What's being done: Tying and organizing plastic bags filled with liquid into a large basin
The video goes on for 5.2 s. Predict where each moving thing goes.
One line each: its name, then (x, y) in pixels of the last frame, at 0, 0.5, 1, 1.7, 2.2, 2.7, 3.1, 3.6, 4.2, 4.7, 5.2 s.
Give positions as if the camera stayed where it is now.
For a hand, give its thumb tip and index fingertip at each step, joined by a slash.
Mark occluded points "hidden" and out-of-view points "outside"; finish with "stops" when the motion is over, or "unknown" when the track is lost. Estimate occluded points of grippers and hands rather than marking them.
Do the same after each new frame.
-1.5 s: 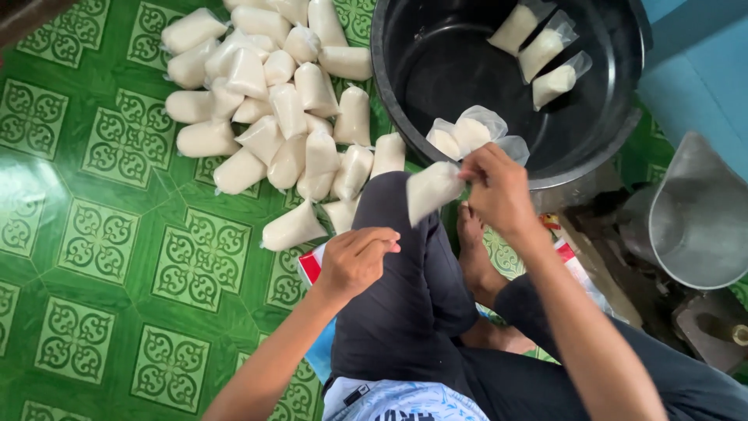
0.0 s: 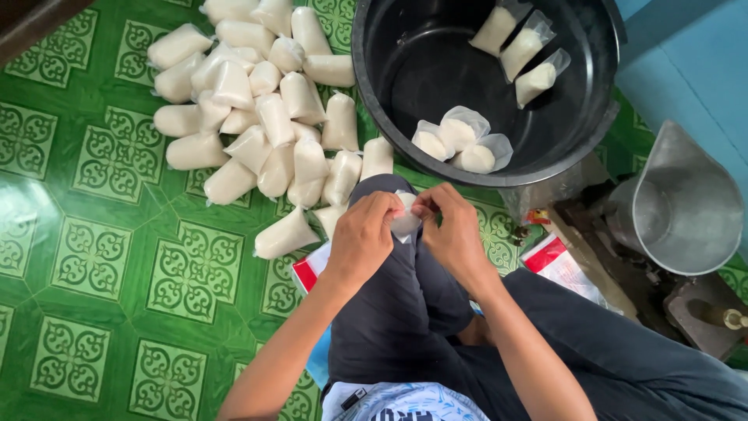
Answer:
small plastic bag with white filling: (404, 215) (398, 214) (391, 216) (398, 216) (393, 217) stops
left hand: (402, 203)/(398, 216) (391, 206)/(388, 218) (400, 225)/(384, 210) (392, 208)/(388, 218) (385, 209)/(376, 225) (393, 203)/(381, 208) (398, 206)/(377, 194) (398, 215)/(373, 181) (394, 212)/(391, 207) (396, 214)/(384, 210) (394, 211)/(376, 197)
right hand: (411, 203)/(416, 208) (409, 183)/(414, 197) (407, 205)/(397, 208) (403, 194)/(400, 205) (404, 192)/(399, 203) (395, 196)/(405, 211) (391, 211)/(397, 203) (394, 211)/(390, 210) (395, 204)/(397, 199) (394, 212)/(392, 204) (402, 200)/(398, 212)

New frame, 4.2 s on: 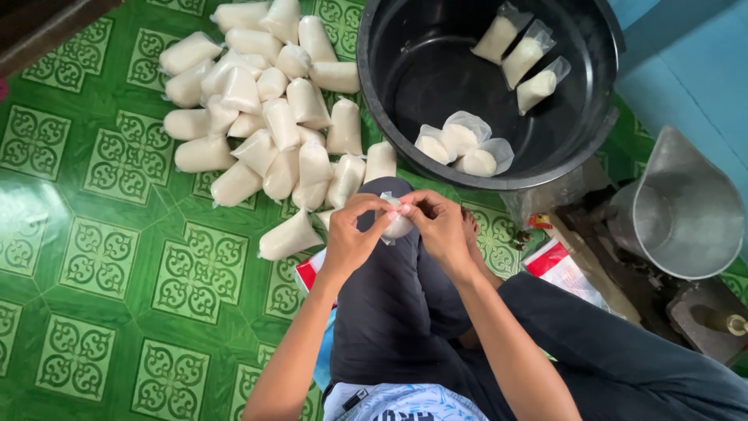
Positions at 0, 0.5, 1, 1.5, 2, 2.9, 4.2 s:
left hand: (397, 214)/(394, 208) (400, 215)/(388, 212) (397, 213)/(380, 199) (397, 220)/(377, 199) (399, 219)/(394, 202) (394, 212)/(391, 216) (401, 201)/(390, 208)
right hand: (399, 207)/(401, 202) (397, 215)/(396, 207) (406, 203)/(402, 214) (407, 215)/(406, 212) (400, 219)/(405, 215) stops

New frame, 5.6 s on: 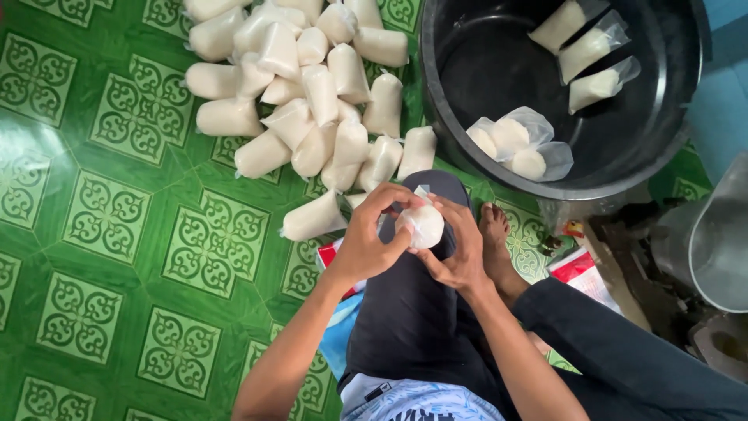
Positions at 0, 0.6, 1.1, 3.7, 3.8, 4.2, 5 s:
small plastic bag with white filling: (421, 225) (402, 218) (381, 157) (298, 54) stops
small plastic bag with white filling: (561, 25) (561, 25) (561, 25) (567, 26) (577, 16) outside outside
left hand: (412, 227)/(423, 205) (373, 228)/(387, 193) (256, 222)/(233, 225) unknown
right hand: (407, 247)/(435, 202) (395, 245)/(419, 194) (376, 166)/(395, 141) (576, 41)/(569, 42) (580, 34)/(572, 37) (655, 9)/(652, 6) (661, 341)/(656, 344)

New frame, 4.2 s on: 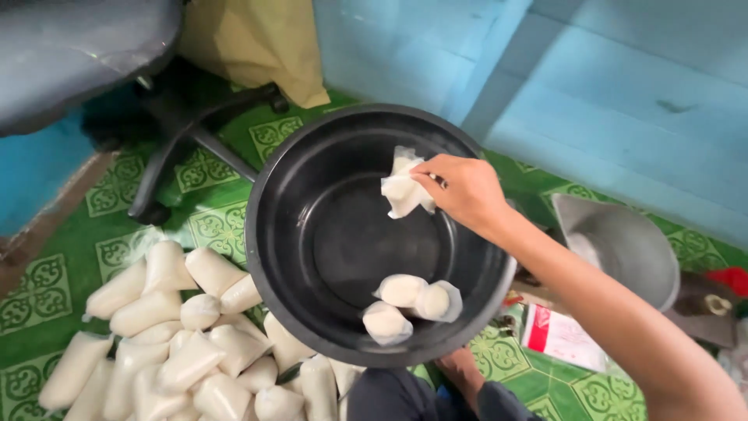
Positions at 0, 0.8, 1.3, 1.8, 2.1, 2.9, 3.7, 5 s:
small plastic bag with white filling: (403, 191) outside outside outside outside outside outside outside
right hand: (420, 179)/(418, 176) outside outside outside outside outside outside outside

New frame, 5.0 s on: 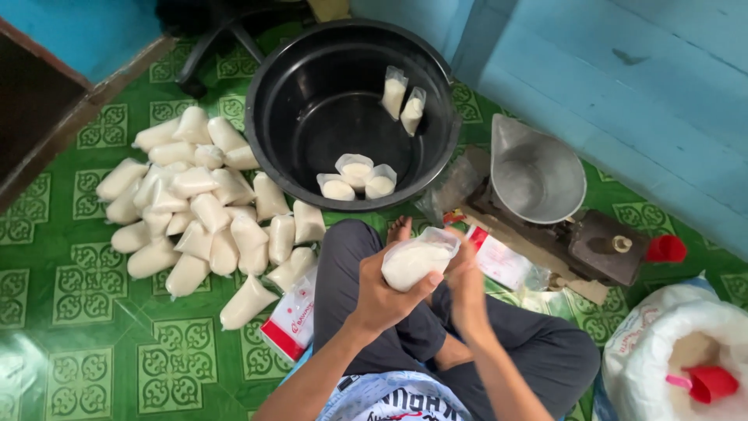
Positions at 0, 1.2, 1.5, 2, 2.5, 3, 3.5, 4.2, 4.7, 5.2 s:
small plastic bag with white filling: (415, 262) (506, 331) (511, 338) (518, 329) (467, 298) (439, 291) (438, 292) (434, 303) (435, 333) (401, 288)
left hand: (440, 276)/(428, 257) (535, 365)/(549, 309) (539, 372)/(550, 317) (540, 371)/(546, 299) (504, 341)/(500, 293) (466, 316)/(455, 274) (462, 300)/(448, 294) (461, 304)/(443, 314) (454, 349)/(448, 331) (421, 297)/(401, 291)
right hand: (476, 263)/(444, 235) (521, 332)/(484, 309) (529, 339)/(491, 315) (532, 322)/(489, 305) (477, 291)/(453, 290) (469, 308)/(469, 269) (474, 285)/(469, 276) (432, 272)/(466, 281) (442, 317)/(484, 310) (423, 295)/(421, 268)

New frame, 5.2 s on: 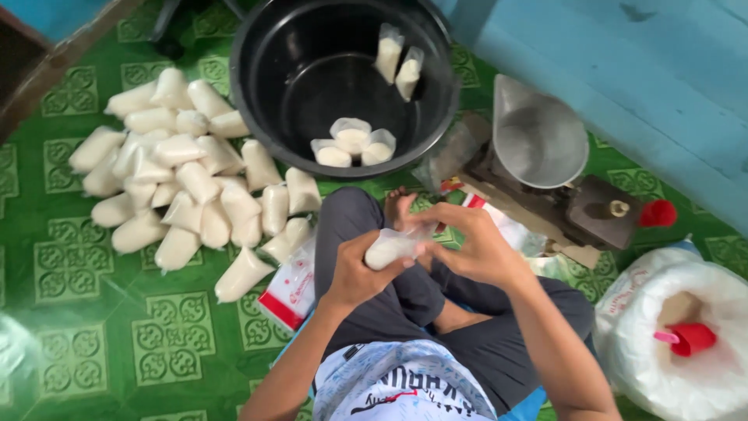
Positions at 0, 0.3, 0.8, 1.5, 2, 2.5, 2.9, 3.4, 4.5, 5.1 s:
small plastic bag with white filling: (394, 247) (364, 236) (353, 219) (362, 218) (360, 220) (358, 225) (359, 231) (360, 239) (369, 242) (376, 251)
left hand: (414, 255)/(393, 251) (381, 243)/(378, 217) (345, 217)/(339, 217) (343, 223)/(340, 214) (338, 220)/(334, 225) (343, 217)/(339, 219) (347, 218)/(342, 220) (349, 224)/(340, 231) (351, 236)/(338, 250) (362, 256)/(350, 263)
right hand: (416, 253)/(414, 226) (384, 227)/(383, 227) (370, 204)/(369, 207) (362, 206)/(357, 205) (367, 212)/(368, 211) (363, 227)/(371, 219) (363, 226)/(373, 205) (377, 224)/(369, 209) (383, 235)/(390, 233) (392, 254)/(411, 260)

